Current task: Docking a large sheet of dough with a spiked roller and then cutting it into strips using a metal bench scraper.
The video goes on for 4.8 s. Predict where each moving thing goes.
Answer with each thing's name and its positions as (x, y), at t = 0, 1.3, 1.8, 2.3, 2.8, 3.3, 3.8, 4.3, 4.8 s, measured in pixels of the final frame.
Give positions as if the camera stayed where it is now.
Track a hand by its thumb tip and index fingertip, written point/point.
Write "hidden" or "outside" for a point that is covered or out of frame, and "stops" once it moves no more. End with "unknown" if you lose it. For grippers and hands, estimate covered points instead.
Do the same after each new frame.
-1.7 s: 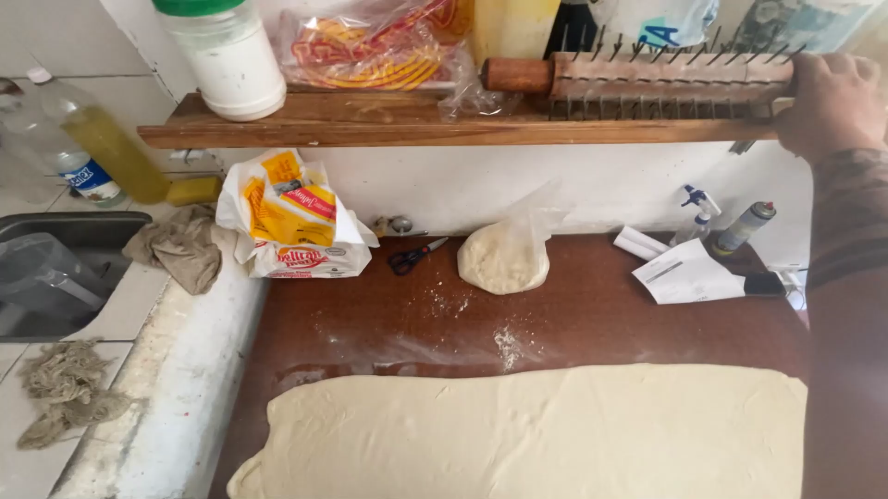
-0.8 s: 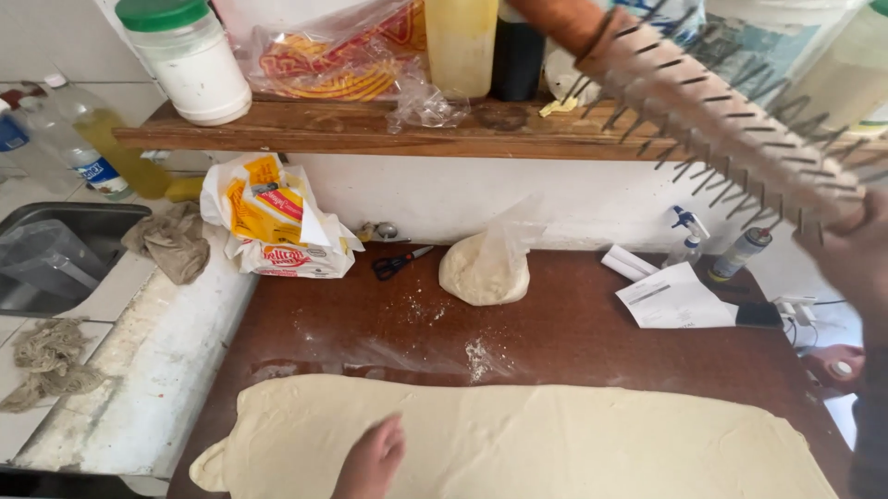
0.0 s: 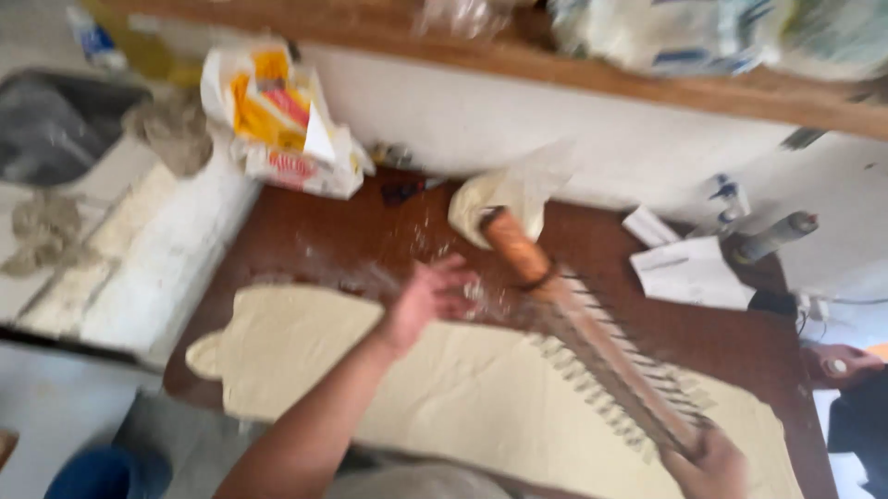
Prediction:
wooden spiked dough roller: (610, 355) (288, 374) (318, 277) (296, 343) (249, 441) (337, 283) (294, 411) (368, 380) (395, 330)
left hand: (420, 263)/(460, 253) (185, 341)/(194, 353) (226, 239)/(231, 252) (192, 302)/(203, 311) (153, 381)/(160, 397) (249, 243)/(250, 253) (194, 362)/(198, 367) (276, 331)/(277, 343) (304, 285)/(305, 291)
right hand: (663, 444)/(682, 425) (390, 362)/(394, 378) (399, 270)/(406, 282) (400, 344)/(404, 357) (370, 444)/(365, 466) (422, 280)/(428, 294) (400, 415)/(409, 428) (473, 388)/(474, 406) (491, 331)/(496, 345)

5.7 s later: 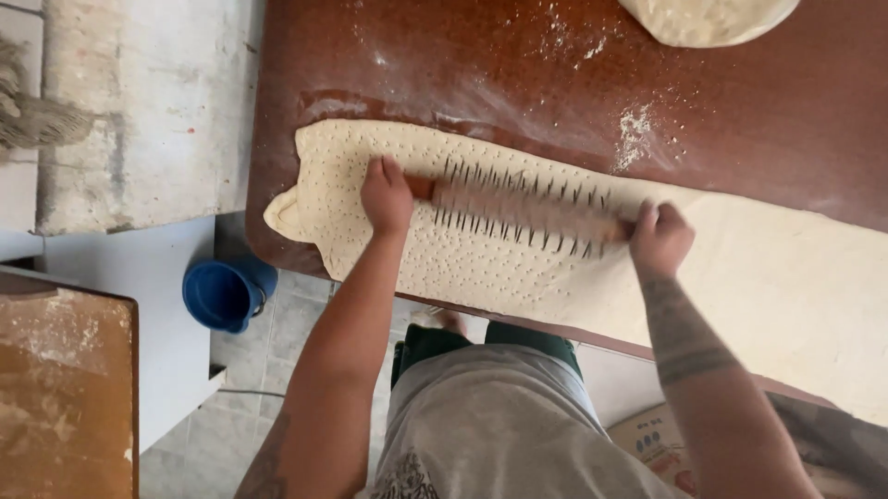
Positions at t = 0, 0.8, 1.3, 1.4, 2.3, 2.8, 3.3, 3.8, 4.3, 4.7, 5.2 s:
wooden spiked dough roller: (524, 211) (515, 257) (549, 370) (590, 354) (630, 309) (638, 290) (704, 175) (682, 207) (651, 252) (631, 300) (609, 371)
left hand: (391, 159)/(399, 171) (392, 213)/(391, 208) (436, 315)/(436, 315) (473, 298)/(474, 304) (513, 264)/(511, 265) (530, 239)/(526, 253) (579, 119)/(575, 156) (543, 161)/(550, 190) (526, 212)/(532, 225) (514, 258)/(513, 259) (495, 325)/(497, 331)
right hand: (650, 206)/(652, 225) (634, 263)/(636, 280) (677, 373)/(667, 385) (713, 357)/(700, 370) (750, 303)/(745, 321) (768, 291)/(758, 311) (857, 143)/(842, 199) (819, 183)/(803, 224) (781, 248)/(773, 268) (749, 298)/(744, 311) (724, 366)/(714, 378)

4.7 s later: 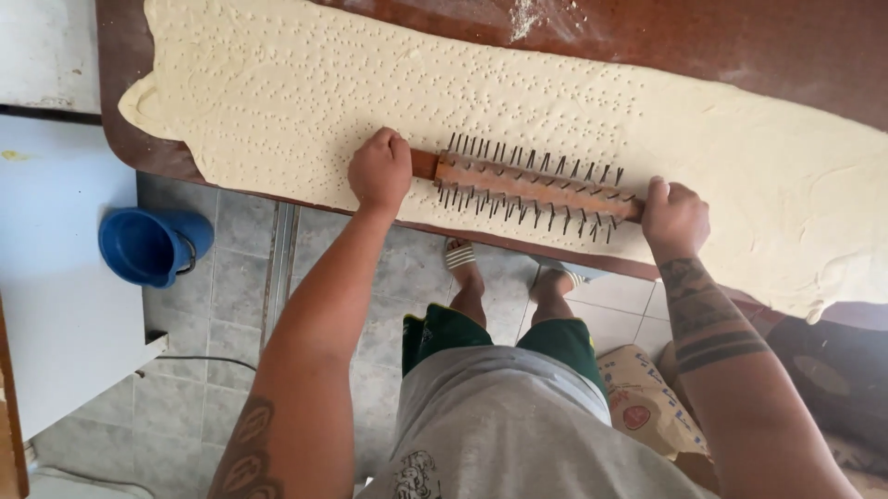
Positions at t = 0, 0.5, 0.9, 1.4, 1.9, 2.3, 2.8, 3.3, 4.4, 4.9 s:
wooden spiked dough roller: (531, 187) (510, 266) (555, 147) (578, 76) (601, 73) (543, 274) (704, 144) (701, 169) (749, 89) (709, 150)
left hand: (395, 139)/(401, 146) (381, 219)/(387, 229) (423, 96)/(426, 113) (433, 25)/(439, 48) (448, 20)/(456, 41) (420, 234)/(423, 248) (579, 84)/(574, 110) (577, 114)/(575, 128) (617, 14)/(610, 57) (579, 85)/(576, 113)
right hand: (655, 179)/(655, 199) (631, 255)/(625, 273) (693, 148)/(689, 172) (725, 41)/(720, 82) (753, 57)/(747, 74) (663, 273)/(664, 286) (843, 150)/(831, 176) (835, 180)/(823, 201) outside (849, 153)/(847, 178)

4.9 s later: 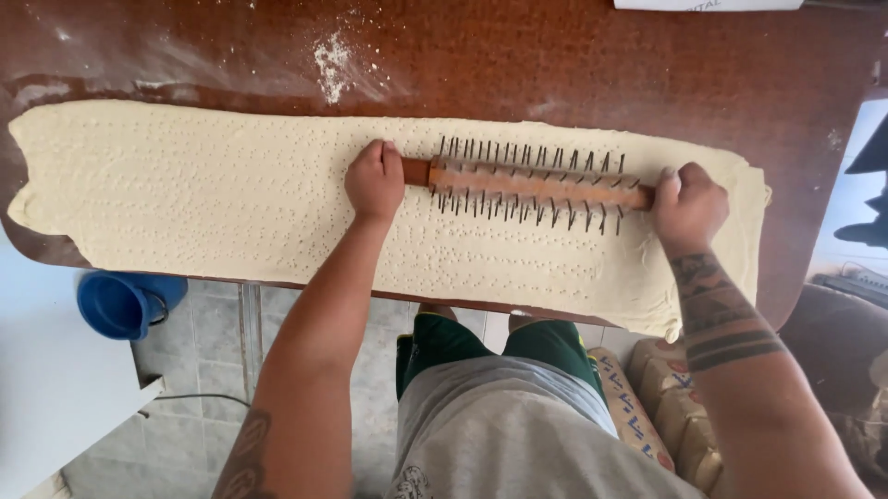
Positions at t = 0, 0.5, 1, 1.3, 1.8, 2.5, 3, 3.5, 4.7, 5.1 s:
wooden spiked dough roller: (530, 184) (523, 233) (509, 315) (544, 360) (679, 149) (635, 308) (656, 220) (683, 154) (650, 234) (634, 277)
left hand: (386, 142)/(394, 166) (384, 201)/(392, 216) (383, 281)/(385, 297) (416, 311)/(417, 333) (543, 82)/(532, 116) (502, 261)/(503, 285) (513, 180)/(521, 202) (533, 101)/(530, 132) (511, 192)/(512, 201) (503, 236)/(502, 244)
right hand: (675, 170)/(683, 194) (654, 227)/(662, 241) (633, 309)/(638, 321) (685, 354)/(678, 379) (847, 143)/(830, 176) (788, 302)/(776, 330) (819, 221)/(807, 249) (861, 140)/(856, 174) (808, 230)/(803, 253) (782, 274)/(779, 291)

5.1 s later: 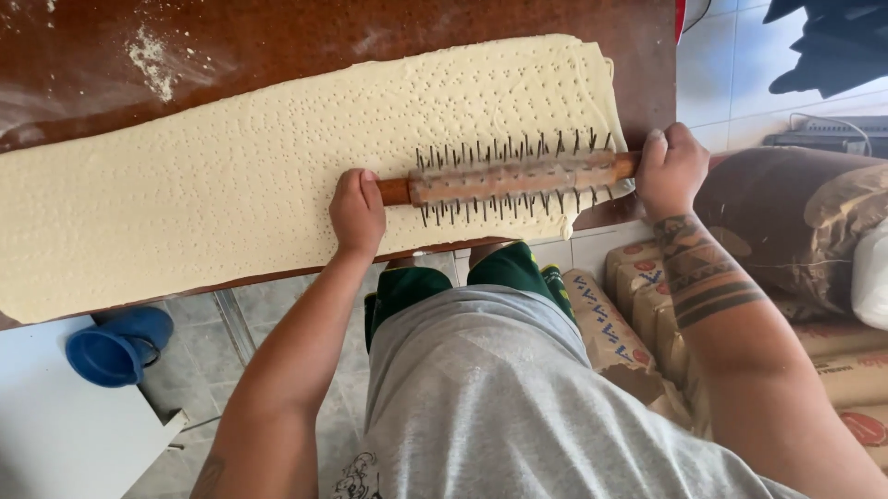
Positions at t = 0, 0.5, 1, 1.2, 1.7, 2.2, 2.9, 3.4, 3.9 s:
wooden spiked dough roller: (512, 179) (512, 242) (547, 158) (541, 59) (557, 180) (556, 148) (500, 98) (518, 120) (531, 169)
left hand: (366, 174)/(375, 183) (381, 229)/(384, 245) (404, 148)/(415, 169) (382, 53)/(394, 65) (419, 179)/(427, 200) (421, 138)/(425, 157) (349, 98)/(351, 102) (367, 125)/(375, 142) (451, 288)/(439, 264)
right hand: (658, 133)/(663, 151) (650, 201)/(656, 222) (713, 104)/(697, 129) outside/(711, 19) (721, 126)/(714, 155) (736, 79)/(718, 109) (652, 55)/(659, 71) (674, 55)/(666, 67) outside/(650, 11)

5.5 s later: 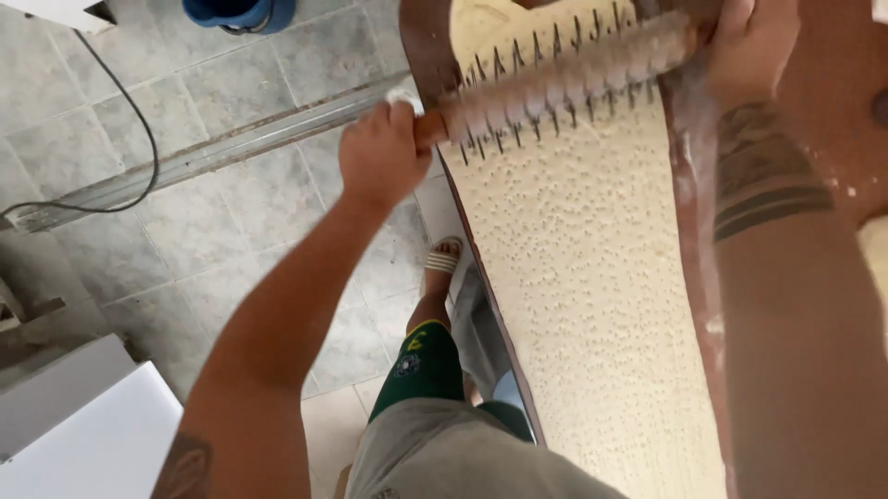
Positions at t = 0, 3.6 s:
left hand: (417, 143)/(403, 125) (394, 222)/(383, 218)

